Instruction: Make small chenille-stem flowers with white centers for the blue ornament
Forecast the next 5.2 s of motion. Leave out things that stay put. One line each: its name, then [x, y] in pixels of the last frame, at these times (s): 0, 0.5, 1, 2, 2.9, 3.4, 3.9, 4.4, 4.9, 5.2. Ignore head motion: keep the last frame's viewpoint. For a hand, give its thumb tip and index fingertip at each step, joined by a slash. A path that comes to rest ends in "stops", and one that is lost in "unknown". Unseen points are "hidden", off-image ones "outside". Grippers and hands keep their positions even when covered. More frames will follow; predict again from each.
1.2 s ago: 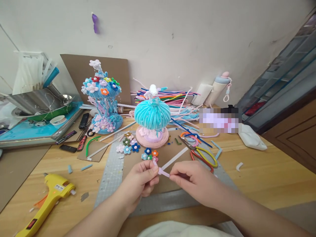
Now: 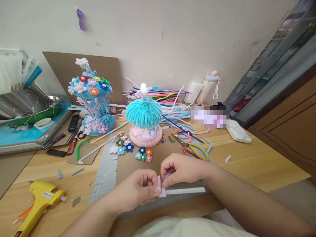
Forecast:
light purple chenille stem: [162, 190] [156, 169] [163, 187] [158, 181] [153, 166] [154, 170] stops
translucent white glue stick: [168, 192] [160, 167] [168, 186] [159, 179] [152, 175] [152, 183] stops
left hand: [166, 188]/[156, 191] [157, 166]/[149, 174] [165, 184]/[155, 190] [158, 180]/[154, 187] [153, 163]/[159, 172] [156, 167]/[155, 167] stops
right hand: [164, 188]/[164, 184] [168, 173]/[165, 179] [162, 181]/[165, 179] [161, 174]/[154, 173] [158, 167]/[160, 178] [157, 167]/[158, 177] [159, 176]/[152, 170] [158, 177]/[155, 173] [155, 173]/[154, 174] [157, 175]/[155, 174]

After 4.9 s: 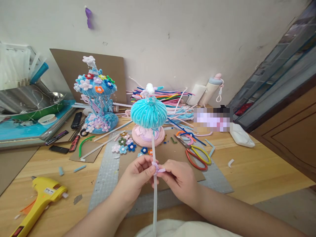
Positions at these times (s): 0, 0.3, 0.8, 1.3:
light purple chenille stem: [157, 169] [158, 170] [158, 169] [171, 167]
translucent white glue stick: [155, 183] [155, 183] [156, 183] [170, 174]
left hand: [159, 166]/[157, 165] [160, 168]/[159, 166] [161, 167]/[158, 166] [175, 171]/[174, 169]
right hand: [159, 174]/[158, 175] [161, 176]/[159, 175] [159, 176]/[159, 178] [175, 171]/[174, 176]

